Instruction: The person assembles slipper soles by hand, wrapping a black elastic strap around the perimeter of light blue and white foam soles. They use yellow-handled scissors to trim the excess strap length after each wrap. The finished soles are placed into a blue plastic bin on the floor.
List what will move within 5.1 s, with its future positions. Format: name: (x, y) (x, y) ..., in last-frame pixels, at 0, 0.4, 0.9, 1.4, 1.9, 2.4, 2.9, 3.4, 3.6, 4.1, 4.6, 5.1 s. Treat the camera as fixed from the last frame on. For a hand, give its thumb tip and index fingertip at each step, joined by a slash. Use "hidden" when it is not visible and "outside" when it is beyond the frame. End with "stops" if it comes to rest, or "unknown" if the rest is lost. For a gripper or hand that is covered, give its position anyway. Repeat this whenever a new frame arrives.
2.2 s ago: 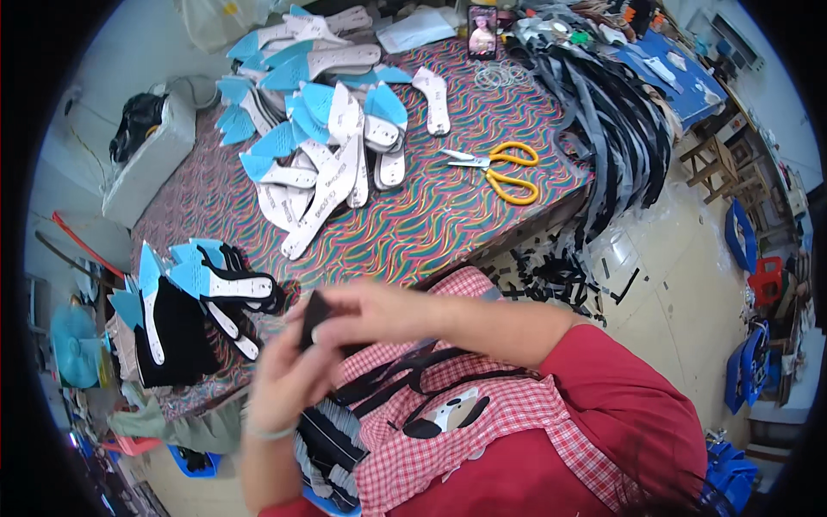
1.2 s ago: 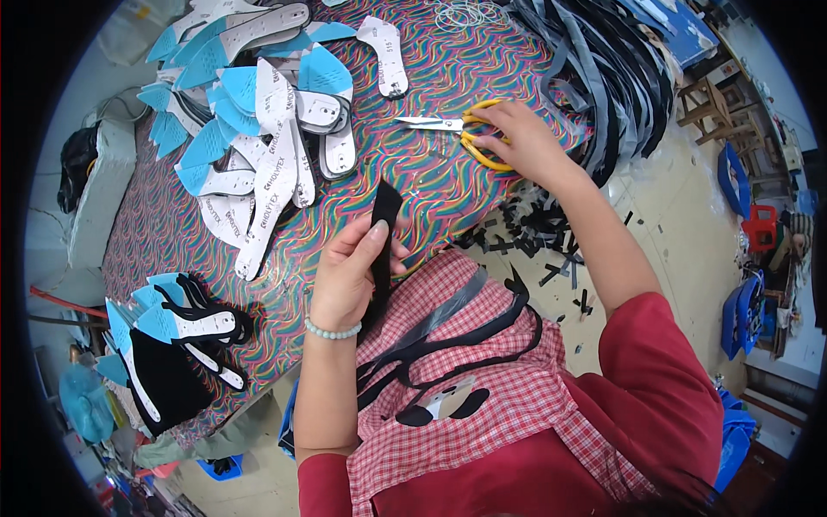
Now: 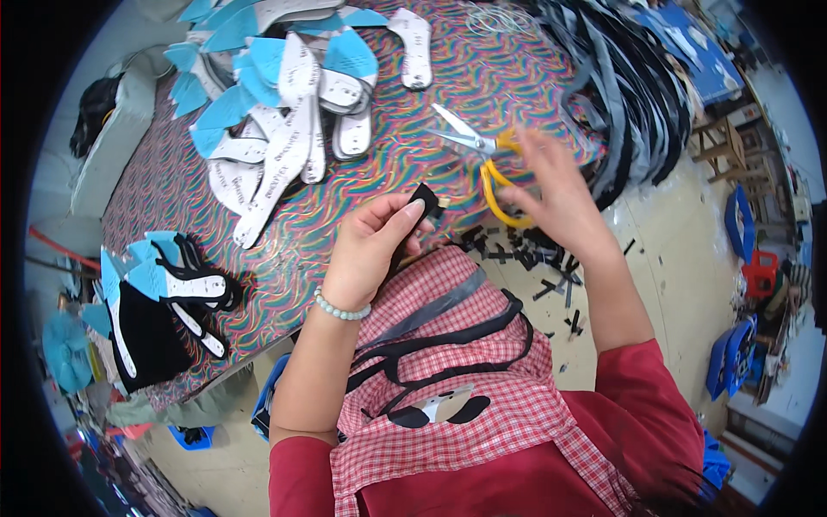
yellow-handled scissors: (494, 155) (471, 112) stops
long black elastic strap: (411, 222) (386, 225) (352, 257) (380, 234) (389, 217) (335, 303) (331, 291) (274, 321) (284, 332) (324, 287) (339, 296) (317, 301)
blue and white foam sole: (275, 174) (275, 160) (294, 250) (281, 237) (314, 220) (300, 309) (296, 299) (236, 337) (238, 337) (289, 275) (299, 255) (232, 313)
left hand: (415, 208)/(425, 210) (296, 166)/(268, 142) (278, 215)/(337, 222) (253, 204)/(280, 192) (326, 229)/(294, 198) (281, 301)/(294, 281) (299, 302)/(287, 281) (208, 345)/(221, 266) (207, 336)/(218, 264) (266, 252)/(275, 222) (299, 262)/(313, 239) (212, 297)/(233, 292)
right hand: (508, 190)/(521, 130) (360, 146)/(342, 135) (329, 171)/(309, 162) (346, 190)/(342, 191) (392, 196)/(383, 201) (319, 282)/(308, 278) (318, 273)/(318, 263) (306, 318)/(292, 303) (323, 335)/(310, 322) (337, 307)/(346, 298) (314, 250)/(322, 238) (341, 314)/(318, 270)

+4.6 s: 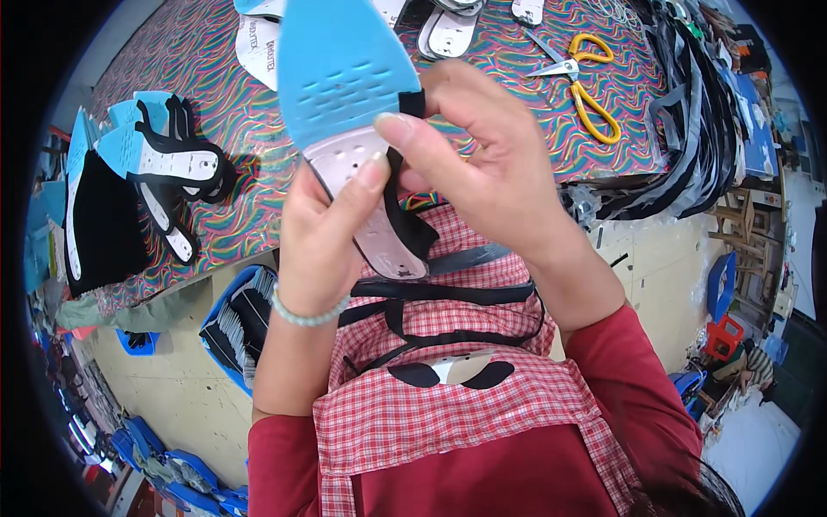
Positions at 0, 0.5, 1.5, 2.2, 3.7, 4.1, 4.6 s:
yellow-handled scissors: (578, 72) (578, 72) (578, 72) (578, 72) (580, 118) (453, 234) (571, 95)
long black elastic strap: (403, 213) (377, 212) (413, 191) (395, 234) hidden (376, 133) (437, 126)
blue and white foam sole: (351, 142) (225, 204) (337, 272) (329, 246) hidden (319, 202) (312, 156)
left hand: (362, 147)/(382, 125) (202, 170)/(244, 165) (380, 256)/(390, 203) (355, 216)/(408, 178) unknown
right hand: (395, 137)/(402, 127) (397, 239)/(384, 167) (459, 211)/(448, 180) (404, 244)/(402, 223) (570, 153)/(581, 93) (432, 296)/(425, 176) (567, 133)/(573, 101)

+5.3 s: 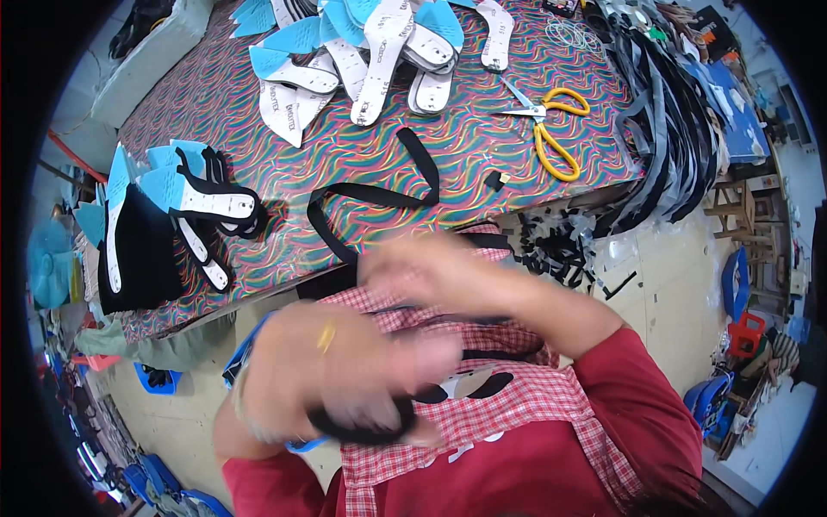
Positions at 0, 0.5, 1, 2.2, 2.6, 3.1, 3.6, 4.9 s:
long black elastic strap: (355, 193) (384, 186) (404, 225) (371, 245) (371, 253) (409, 238) (384, 232) (400, 211)
blue and white foam sole: (362, 401) (205, 174) stops
blue and white foam sole: (382, 58) (382, 58) (319, 80) (316, 248) (310, 249) (342, 193) (297, 195) (356, 260)
left hand: (383, 417)/(383, 307) (327, 115)/(321, 80) (328, 49)/(340, 46) (319, 235)/(347, 177) (310, 225)/(341, 179) (386, 203)/(372, 181) (329, 186)/(372, 189) (376, 251)/(381, 213)
right hand: (389, 279)/(388, 271) (404, 140)/(411, 133) (426, 220)/(414, 210) (381, 246)/(362, 236) (393, 272)/(389, 264) (392, 245)/(404, 226) (393, 207)/(374, 173) (429, 219)/(417, 197)

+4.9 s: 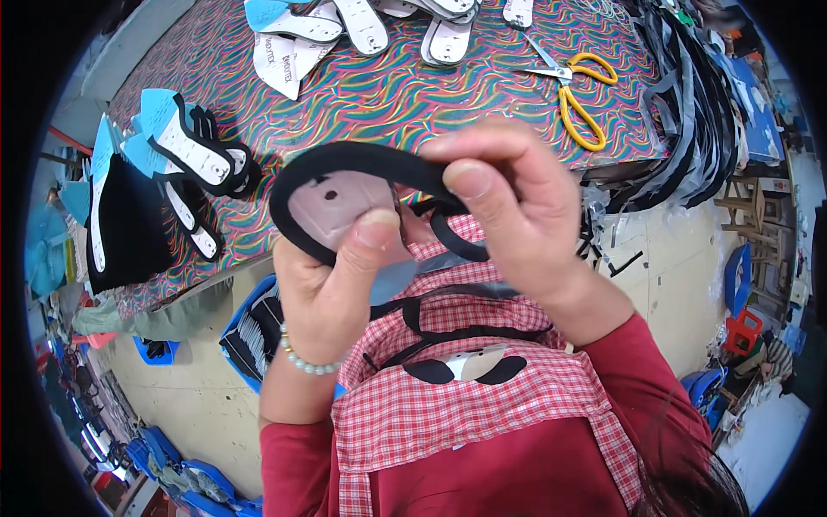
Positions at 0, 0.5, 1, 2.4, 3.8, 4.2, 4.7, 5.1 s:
yellow-handled scissors: (569, 81) (569, 81) (569, 81) (460, 237) (597, 91) stops
long black elastic strap: (411, 168) (396, 229) (399, 218) (372, 125) (389, 122) (391, 116) (521, 159) (467, 212)
blue and white foam sole: (355, 226) (331, 216) (336, 244) (366, 202) (368, 363) (151, 162) stops
blue and white foam sole: hidden hidden hidden hidden hidden hidden (391, 12) (351, 50)
blue and white foam sole: hidden hidden hidden hidden hidden hidden outside (344, 38)
blue and white foam sole: hidden hidden hidden hidden hidden hidden (382, 3) (342, 44)
blue and white foam sole: hidden hidden hidden hidden hidden hidden (386, 7) (346, 47)
left hand: (380, 216)/(387, 170) (269, 193)/(344, 170) (354, 209)/(374, 184) (349, 152)/(377, 136) (340, 341)/(384, 179) (308, 74)/(301, 43) outside (340, 60)/(334, 28)
right hand: (448, 178)/(433, 152) (396, 243)/(407, 220) (416, 229)/(413, 219) (444, 287)/(434, 201) (425, 210)/(410, 210) (433, 119)/(447, 112) (526, 254)/(502, 257) (370, 135)/(361, 124)

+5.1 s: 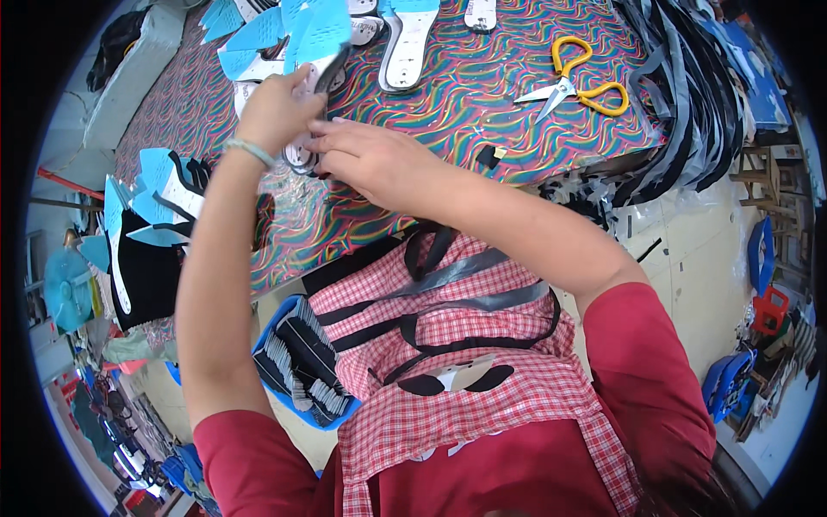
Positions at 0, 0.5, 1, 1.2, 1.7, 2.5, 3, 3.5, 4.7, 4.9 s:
long black elastic strap: (429, 246) (413, 250) (407, 203) (383, 191) (405, 221) (460, 295) (518, 240) (548, 210) (288, 306) (301, 269)
blue and white foam sole: (314, 93) (300, 97) (320, 76) stops
blue and white foam sole: (302, 85) (284, 98) (248, 94) (277, 85) (247, 91) (239, 136) stops
blue and white foam sole: (306, 88) (286, 101) (251, 95) (297, 75) (369, 206) (289, 112) (283, 197) (264, 90) (261, 127) (261, 127)
blue and white foam sole: (310, 90) (292, 99) (257, 94) (318, 74) (386, 217) (315, 128) (338, 251) (415, 212) (302, 259) (309, 248)
left hand: (311, 100)/(302, 69) (285, 102)/(296, 77) (259, 85)/(239, 49) (333, 137)/(250, 70) (210, 34)/(223, 50) (316, 131)/(327, 80) (319, 252)/(339, 134) (287, 28)/outside (307, 253)/(309, 230) (318, 244)/(318, 224)
right hand: (343, 175)/(333, 165) (315, 174)/(312, 165) (368, 118)/(360, 112) (344, 89)/(328, 72) (404, 246)/(388, 221) (354, 181)/(314, 172) (341, 258)/(314, 236) (449, 261)/(435, 247) (343, 240)/(346, 225) (349, 222)/(354, 210)

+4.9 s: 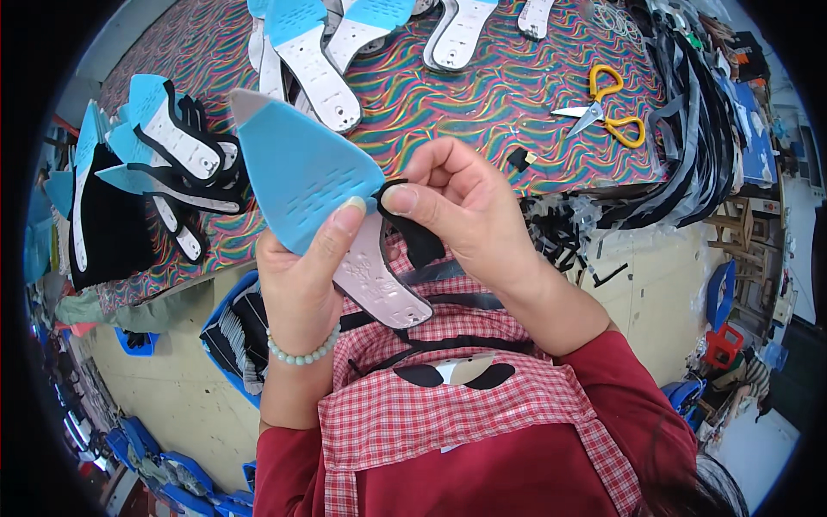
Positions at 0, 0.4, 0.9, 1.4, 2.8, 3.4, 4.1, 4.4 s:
long black elastic strap: (416, 235) (395, 222) (376, 236) (430, 218) (412, 180) (395, 205) (420, 214) (426, 212)
blue and white foam sole: (333, 213) (303, 218) (276, 212) (344, 145) (389, 207) (358, 230) (342, 235) (343, 225)
left hand: (348, 211)/(348, 187) (332, 213)/(370, 136) (280, 184)/(323, 121) (392, 168)/(386, 142) (395, 237)/(386, 178) (369, 201)/(379, 154) (344, 200)/(384, 172) (394, 208)/(393, 172)
right hand: (397, 191)/(400, 179) (390, 224)/(375, 211) (396, 254)/(387, 240) (401, 223)/(417, 199) (445, 202)/(429, 157) (408, 214)/(407, 192) (432, 208)/(422, 214) (423, 237)/(424, 215)

